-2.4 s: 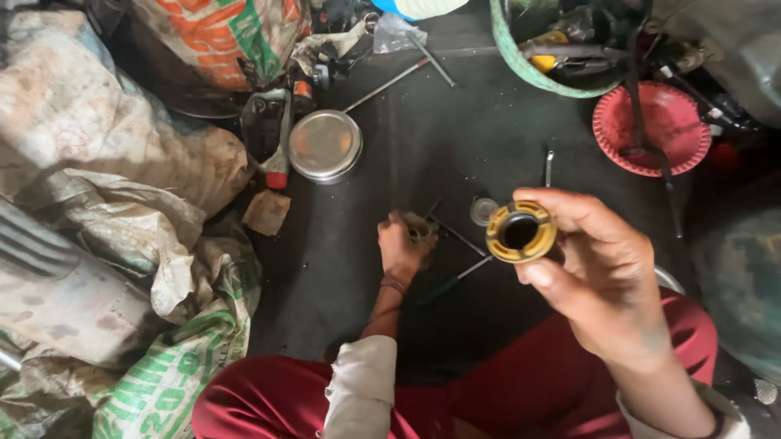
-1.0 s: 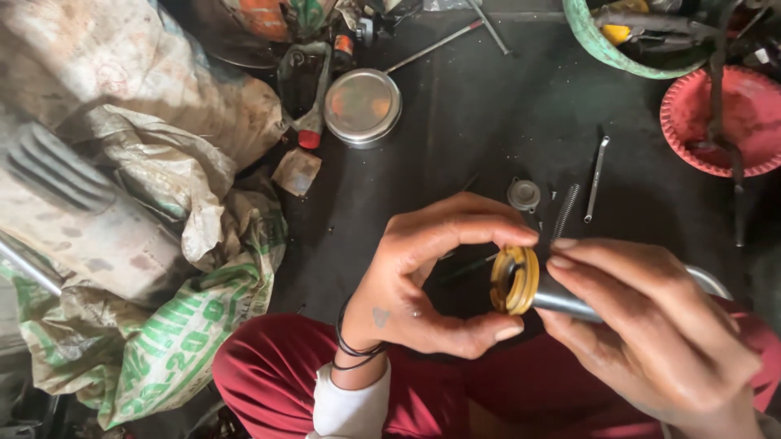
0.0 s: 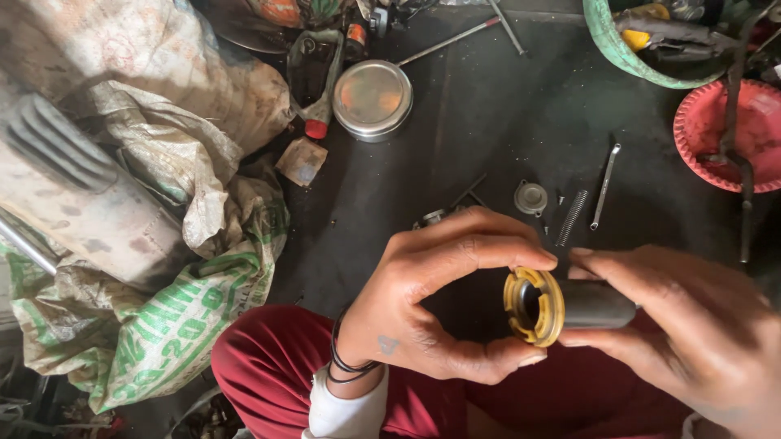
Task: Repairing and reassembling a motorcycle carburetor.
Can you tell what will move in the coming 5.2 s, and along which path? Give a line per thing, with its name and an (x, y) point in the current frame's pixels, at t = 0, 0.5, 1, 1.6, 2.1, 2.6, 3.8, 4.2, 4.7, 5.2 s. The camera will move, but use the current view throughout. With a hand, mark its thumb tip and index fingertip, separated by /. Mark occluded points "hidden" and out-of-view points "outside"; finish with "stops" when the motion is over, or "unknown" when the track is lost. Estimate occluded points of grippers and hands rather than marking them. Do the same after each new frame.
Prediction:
black carburetor slide with yellow ring and needle: (566, 305) (575, 302) (562, 304) (570, 302) (565, 308) (562, 295) (558, 271) (535, 241) (551, 238) (544, 226)
left hand: (533, 354)/(535, 267) (534, 348)/(534, 261) (518, 349)/(521, 257) (516, 345)/(521, 242) (513, 345)/(525, 247) (498, 291)/(540, 231) (505, 309)/(515, 214) (502, 276)/(495, 214) (517, 282)/(514, 210) (504, 263)/(507, 204)
right hand: (567, 332)/(590, 250) (600, 337)/(624, 273) (610, 338)/(645, 275) (634, 355)/(644, 272) (593, 358)/(626, 288) (577, 341)/(629, 294) (607, 294)/(632, 271) (578, 243)/(596, 234) (606, 219)/(604, 245) (716, 198)/(653, 232)

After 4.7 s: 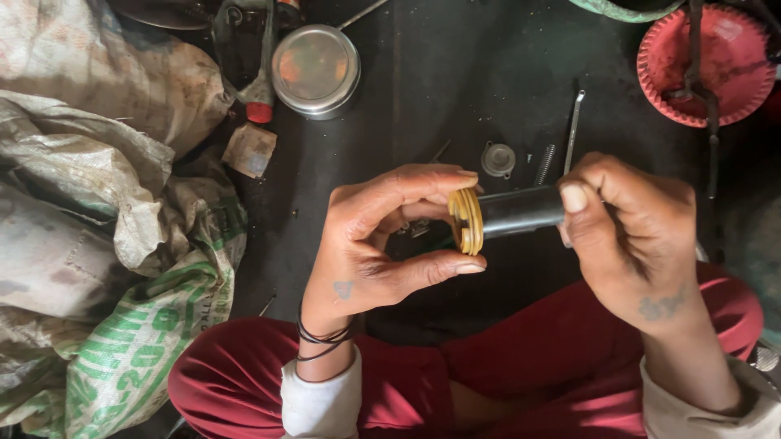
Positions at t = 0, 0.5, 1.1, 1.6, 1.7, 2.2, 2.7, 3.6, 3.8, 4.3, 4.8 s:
black carburetor slide with yellow ring and needle: (508, 213) (497, 203) (503, 199) (497, 191) (504, 179) (503, 201) (537, 263) (539, 267) (524, 245) (468, 158) (471, 168)
left hand: (474, 268)/(462, 189) (459, 248)/(453, 183) (466, 225)/(464, 167) (412, 149)/(451, 137) (451, 175)/(444, 98) (443, 162)/(480, 163) (523, 279)/(523, 228) (521, 275)/(534, 220) (521, 261)/(531, 195) (476, 186)/(486, 149) (471, 175)/(489, 144)
right hand: (566, 185)/(566, 212) (682, 152)/(615, 196) (597, 181)/(591, 214) (584, 172)/(581, 199) (596, 161)/(590, 194) (606, 174)/(596, 206) (628, 364)/(610, 319) (532, 278)/(568, 228) (519, 254)/(565, 206) (462, 179)/(483, 145) (518, 170)/(525, 183)

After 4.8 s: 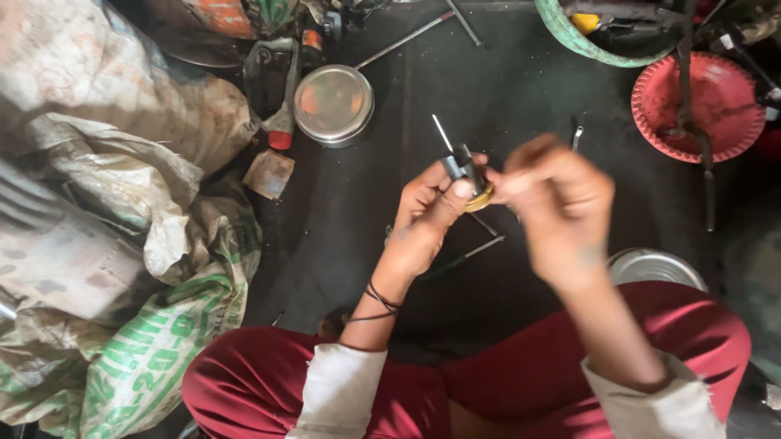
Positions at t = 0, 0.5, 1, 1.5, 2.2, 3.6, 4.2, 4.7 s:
black carburetor slide with yellow ring and needle: (466, 178) (476, 215) (469, 207) (462, 208) (462, 220) (468, 196) (469, 179) (484, 179)
left hand: (467, 184)/(483, 158) (466, 189)/(495, 211) (425, 176)/(492, 185) (422, 169)/(486, 185) (412, 179)/(490, 199) (478, 213)/(458, 185) (476, 201)/(454, 143) (482, 216)/(469, 161)
right hand: (505, 178)/(512, 190) (485, 192)/(492, 116) (474, 173)/(479, 141) (481, 194)/(481, 135) (640, 143)/(600, 116) (499, 210)/(489, 178) (498, 198)/(501, 153) (515, 183)/(500, 135)

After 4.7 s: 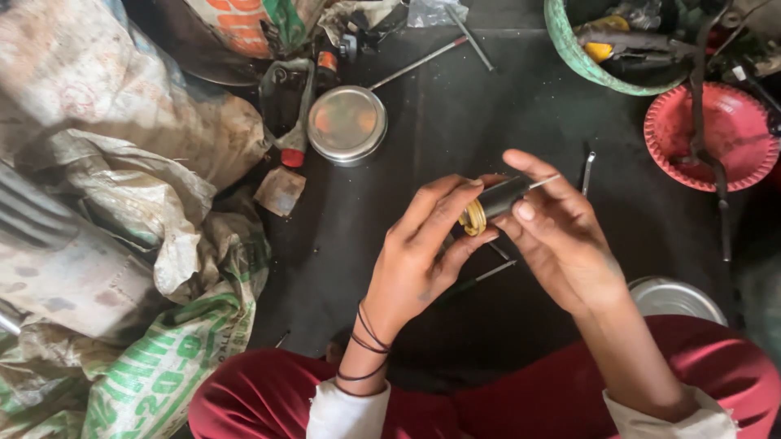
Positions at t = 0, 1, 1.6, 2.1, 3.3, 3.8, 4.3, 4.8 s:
black carburetor slide with yellow ring and needle: (494, 201) (460, 220) (477, 221) hidden (434, 257) (417, 256) (401, 271) (429, 221)
left hand: (492, 238)/(480, 184) (488, 230)/(461, 188) (490, 235)/(482, 199) (461, 222)/(472, 199) (437, 254)/(454, 192) (436, 200)/(410, 213) (419, 293)/(398, 279) (441, 208)/(425, 184)
right hand: (524, 206)/(510, 157) (522, 198)/(505, 187) (508, 255)/(476, 218) (451, 300)/(436, 227) (449, 287)/(424, 286) (429, 317)/(461, 214) (425, 275)/(394, 312) (434, 244)/(443, 183)

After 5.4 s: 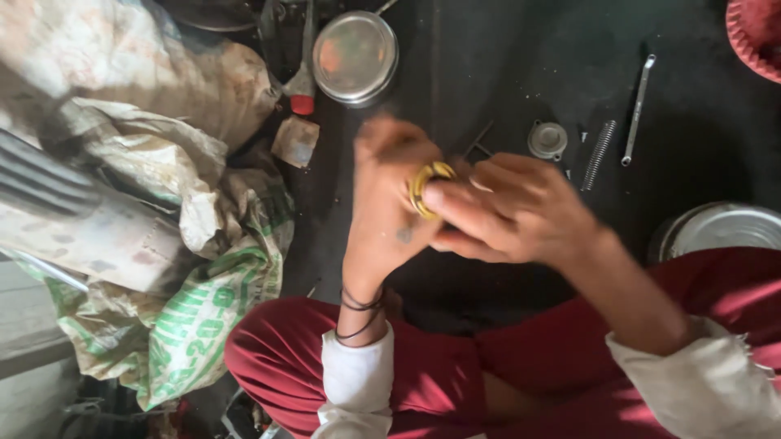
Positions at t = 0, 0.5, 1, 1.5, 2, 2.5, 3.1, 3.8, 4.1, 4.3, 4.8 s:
black carburetor slide with yellow ring and needle: (428, 190) (437, 189) (461, 176) (499, 151) (618, 47) (646, 32) (608, 131) (572, 165) (537, 198) stops
silver metal carburetor body: (439, 193) (439, 193) (439, 193) (439, 193) (439, 193) (439, 193) (439, 193) (445, 200) (409, 249) (379, 204) (420, 79)
green-handled screwdriver: (505, 211) (505, 211) (505, 211) (505, 211) (505, 211) (505, 211) (505, 211) (505, 211) (505, 211) (478, 257) hidden
left hand: (462, 194)/(450, 183) (454, 205)/(440, 189) (453, 195)/(445, 175) (365, 121)/(360, 151) (420, 115)/(490, 112) (453, 86)/(501, 86) (493, 125)/(473, 106) (450, 237)/(439, 183) (433, 255)/(418, 239) (380, 206)/(374, 196) (393, 122)/(450, 110)
right hand: (432, 237)/(436, 187) (435, 237)/(448, 145) (474, 206)/(480, 119) (548, 153)/(527, 105) (671, 44)/(632, 35) (676, 36)/(655, 40) (625, 123)/(617, 138) (542, 166)/(527, 165) (445, 249)/(449, 243) (448, 246)/(476, 228) (457, 296)/(464, 301)

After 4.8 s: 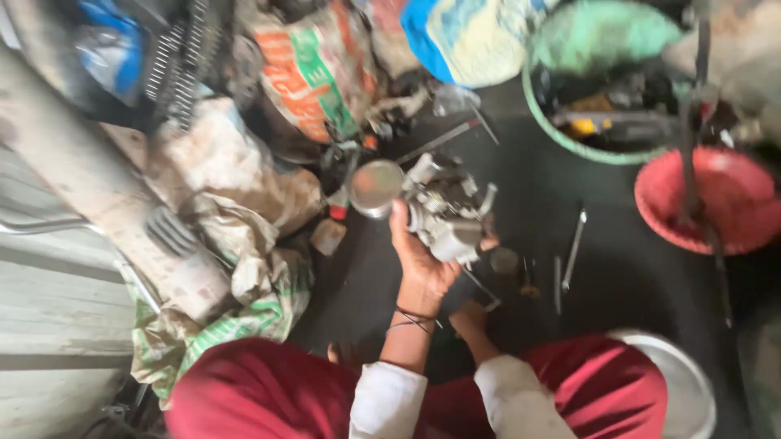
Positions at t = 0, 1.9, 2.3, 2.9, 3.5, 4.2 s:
silver metal carburetor body: (447, 210) (339, 232) (375, 162) (391, 158) (399, 166) (396, 158)
green-handled screwdriver: hidden hidden (615, 311) (399, 349) (311, 325) (334, 344)
left hand: (395, 200)/(443, 181) (290, 228)/(337, 201) (325, 150)/(364, 126) (354, 143)/(397, 128) (359, 147)/(407, 134) (364, 148)/(402, 138)

